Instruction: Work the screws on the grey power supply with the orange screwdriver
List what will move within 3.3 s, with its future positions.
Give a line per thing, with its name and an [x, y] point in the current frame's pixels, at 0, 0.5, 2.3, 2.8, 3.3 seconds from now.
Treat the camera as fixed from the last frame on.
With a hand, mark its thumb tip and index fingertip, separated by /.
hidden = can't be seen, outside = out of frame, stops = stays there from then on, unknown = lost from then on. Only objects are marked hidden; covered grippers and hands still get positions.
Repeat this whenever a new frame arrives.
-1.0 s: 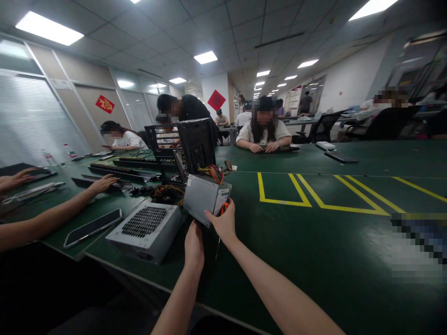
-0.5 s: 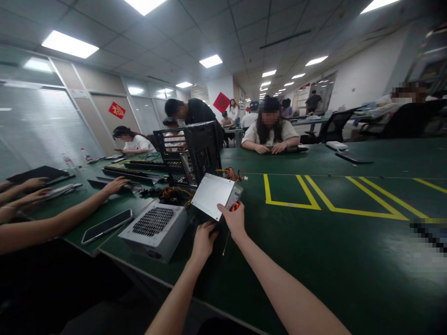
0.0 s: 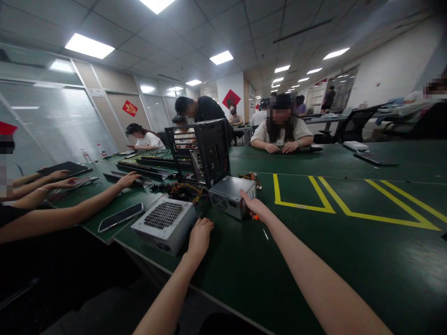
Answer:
grey power supply with honeycomb grille: [165, 222] [165, 222] [350, 200] hidden hidden
orange and black screwdriver: [257, 219] [220, 252] outside hidden hidden
left hand: [213, 226]/[218, 228] [137, 219]/[134, 214] [203, 221]/[208, 218] [214, 227]/[217, 228] [287, 254]/[290, 257]
right hand: [242, 191]/[247, 203] [201, 221]/[205, 219] [406, 208]/[403, 225] unknown

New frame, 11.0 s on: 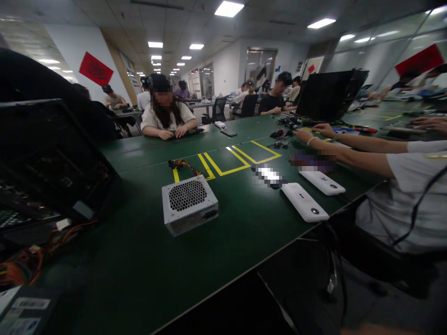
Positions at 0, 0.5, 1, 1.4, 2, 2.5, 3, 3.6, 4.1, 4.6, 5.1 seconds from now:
orange and black screwdriver: hidden [245, 201] [239, 205] [247, 200] [258, 252] [237, 264] [235, 261] [234, 257] [230, 250] [228, 250] [226, 250]

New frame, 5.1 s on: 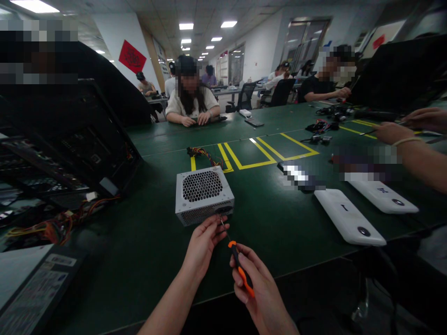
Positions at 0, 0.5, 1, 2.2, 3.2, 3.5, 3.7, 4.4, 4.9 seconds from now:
orange and black screwdriver: [237, 257] [235, 257] [230, 258] [228, 256] [235, 249] [235, 254] [235, 264] [232, 267] [235, 260]
right hand: [238, 252]/[234, 247] [232, 254]/[232, 252] [230, 251]/[221, 253] [229, 248]/[228, 251] [235, 253]/[235, 249] [237, 259]/[235, 250] [234, 257]/[235, 251] [229, 261]/[231, 251] [233, 263]/[234, 252]

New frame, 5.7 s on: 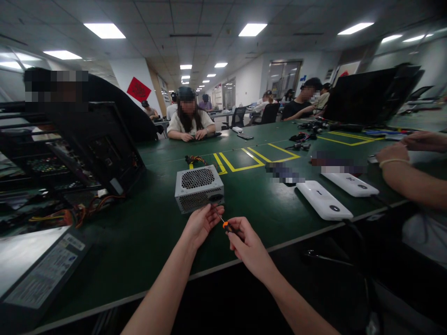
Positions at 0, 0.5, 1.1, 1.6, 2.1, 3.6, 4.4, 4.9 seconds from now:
orange and black screwdriver: [228, 228] [229, 224] [228, 229] [230, 238] [230, 234] [224, 225] [224, 232] [223, 233]
left hand: [212, 206]/[217, 205] [207, 204]/[207, 204] [206, 205]/[208, 205] [209, 207]/[214, 204] [215, 207]/[220, 204] [209, 207]/[212, 203] stops
right hand: [228, 232]/[228, 225] [229, 228]/[228, 222] [229, 234]/[227, 225] [231, 244]/[228, 233] [231, 238]/[229, 231] [223, 227]/[224, 222] stops

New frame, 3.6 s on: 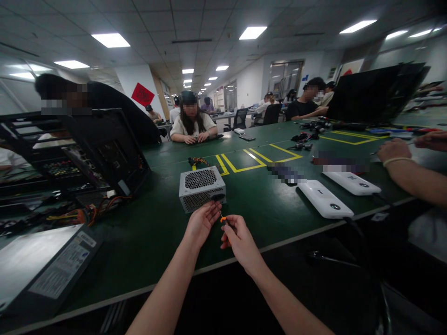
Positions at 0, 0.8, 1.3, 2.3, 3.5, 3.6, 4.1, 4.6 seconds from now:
orange and black screwdriver: [226, 222] [226, 229] [225, 230] [220, 231] stops
left hand: [212, 206]/[214, 202] [211, 206]/[213, 202] [212, 206]/[213, 201] [214, 206]/[217, 205] [215, 199]/[210, 183] [215, 199]/[210, 183] [213, 199]/[210, 183] [207, 204]/[209, 205]
right hand: [225, 224]/[226, 220] [222, 224]/[226, 220] [222, 222]/[223, 221] [217, 221]/[215, 223] [222, 218]/[220, 222] [222, 219]/[218, 222] [218, 219]/[212, 223] [219, 222]/[217, 223]

